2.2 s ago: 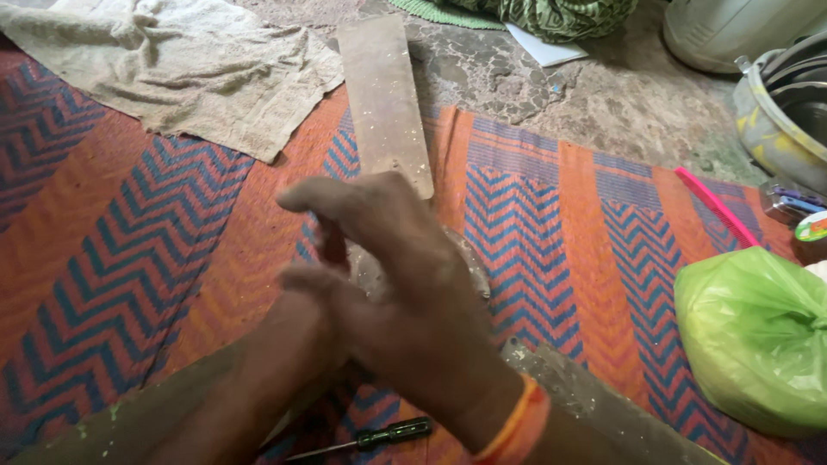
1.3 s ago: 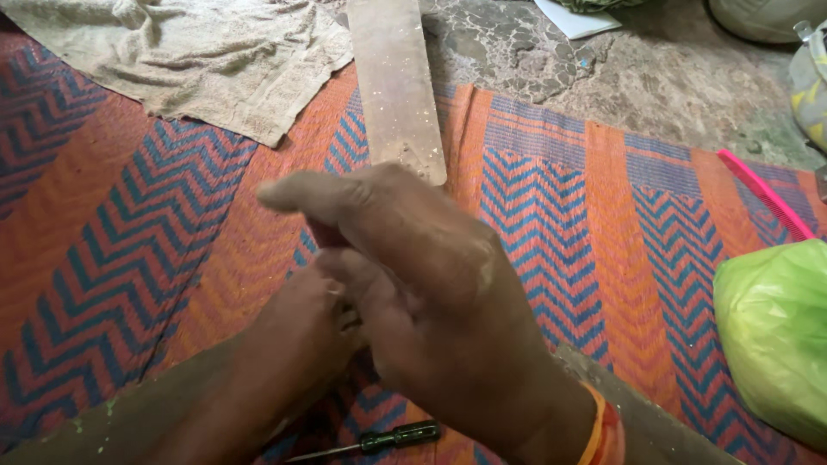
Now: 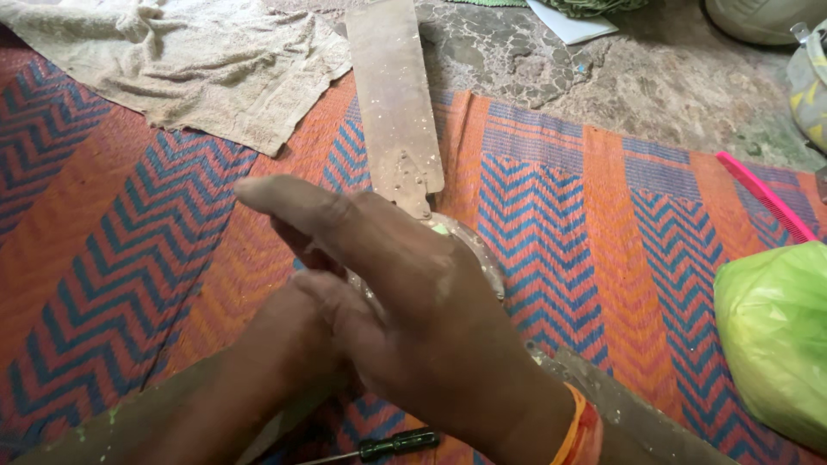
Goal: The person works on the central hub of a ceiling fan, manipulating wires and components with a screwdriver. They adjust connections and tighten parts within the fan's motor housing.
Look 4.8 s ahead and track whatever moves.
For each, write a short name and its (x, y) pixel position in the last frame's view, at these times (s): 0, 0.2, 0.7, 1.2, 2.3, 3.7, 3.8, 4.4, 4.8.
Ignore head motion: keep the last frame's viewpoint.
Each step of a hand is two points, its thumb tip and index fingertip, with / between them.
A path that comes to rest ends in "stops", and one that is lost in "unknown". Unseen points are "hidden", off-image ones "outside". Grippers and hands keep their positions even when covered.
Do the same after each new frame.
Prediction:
red-handled screwdriver: (305, 248) (328, 246) (389, 139) (438, 109) (414, 96) (419, 127) (409, 134) (419, 75) (407, 81)
left hand: (390, 305)/(399, 272) (371, 323)/(370, 312) (376, 267)/(373, 258) (426, 215)/(417, 208) (404, 199)/(404, 196) (414, 210)/(404, 201) (408, 208)/(407, 197) (409, 210)/(400, 206) (411, 210)/(400, 206)
right hand: (320, 274)/(266, 180) (326, 270)/(266, 160) (358, 155)/(381, 25) (414, 116)/(441, 27) (382, 95)/(395, 16) (414, 13)/(412, 73) (377, 23)/(386, 87) (372, 30)/(392, 19) (372, 54)/(379, 25)

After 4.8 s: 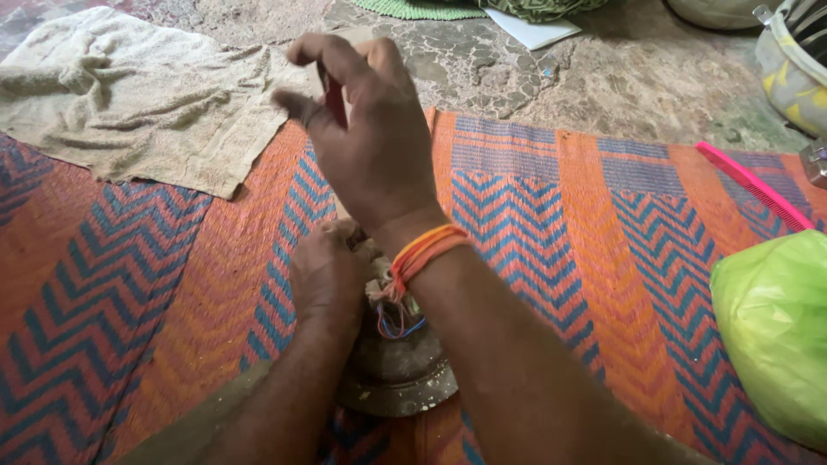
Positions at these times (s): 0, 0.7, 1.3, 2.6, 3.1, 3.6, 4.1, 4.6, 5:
red-handled screwdriver: (339, 116) (340, 108) (333, 103) (410, 134) (409, 129) (417, 129) (412, 143) (398, 143) (390, 128)
left hand: (376, 243)/(364, 240) (373, 242)/(365, 237) (366, 242)/(362, 236) (402, 247)/(393, 233) (402, 252)/(395, 234) (404, 248)/(393, 234) (399, 248)/(389, 234) stops
right hand: (294, 93)/(299, 62) (303, 106)/(303, 44) (328, 104)/(296, 23) (373, 138)/(389, 39) (374, 139)/(391, 45) (380, 109)/(398, 60) (411, 47)/(399, 112) (384, 37)/(388, 99) (354, 96)/(369, 62)

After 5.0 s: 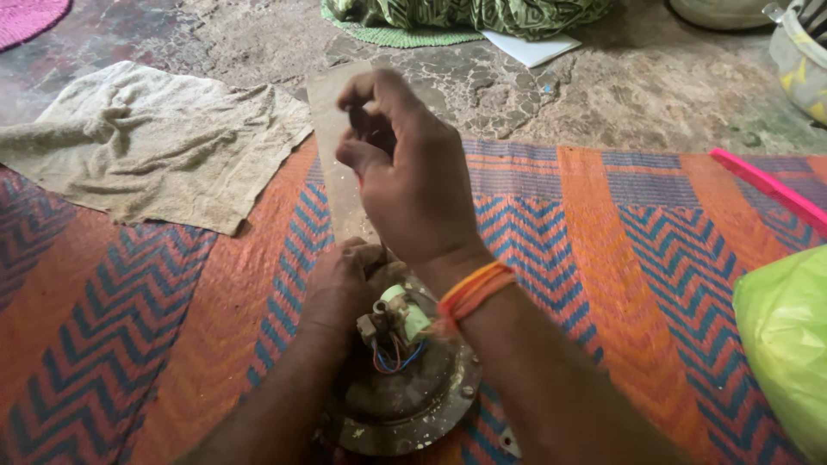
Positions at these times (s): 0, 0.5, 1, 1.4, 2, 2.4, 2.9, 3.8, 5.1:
red-handled screwdriver: (370, 165) (369, 176) (371, 161) (378, 162) (376, 175) (370, 176) (381, 167) (380, 175) (501, 303)
left hand: (402, 269)/(390, 260) (405, 272)/(388, 266) (404, 273)/(387, 266) (402, 273)/(392, 263) (404, 276)/(390, 266) (403, 274)/(384, 268) (402, 274)/(387, 268) (405, 272)/(388, 264) (379, 291)/(385, 271)
right hand: (332, 138)/(343, 105) (356, 152)/(336, 89) (358, 149)/(337, 93) (337, 157)/(344, 96) (362, 147)/(344, 90) (357, 156)/(334, 84) (357, 160)/(354, 91) (366, 152)/(354, 91) (448, 324)/(454, 294)

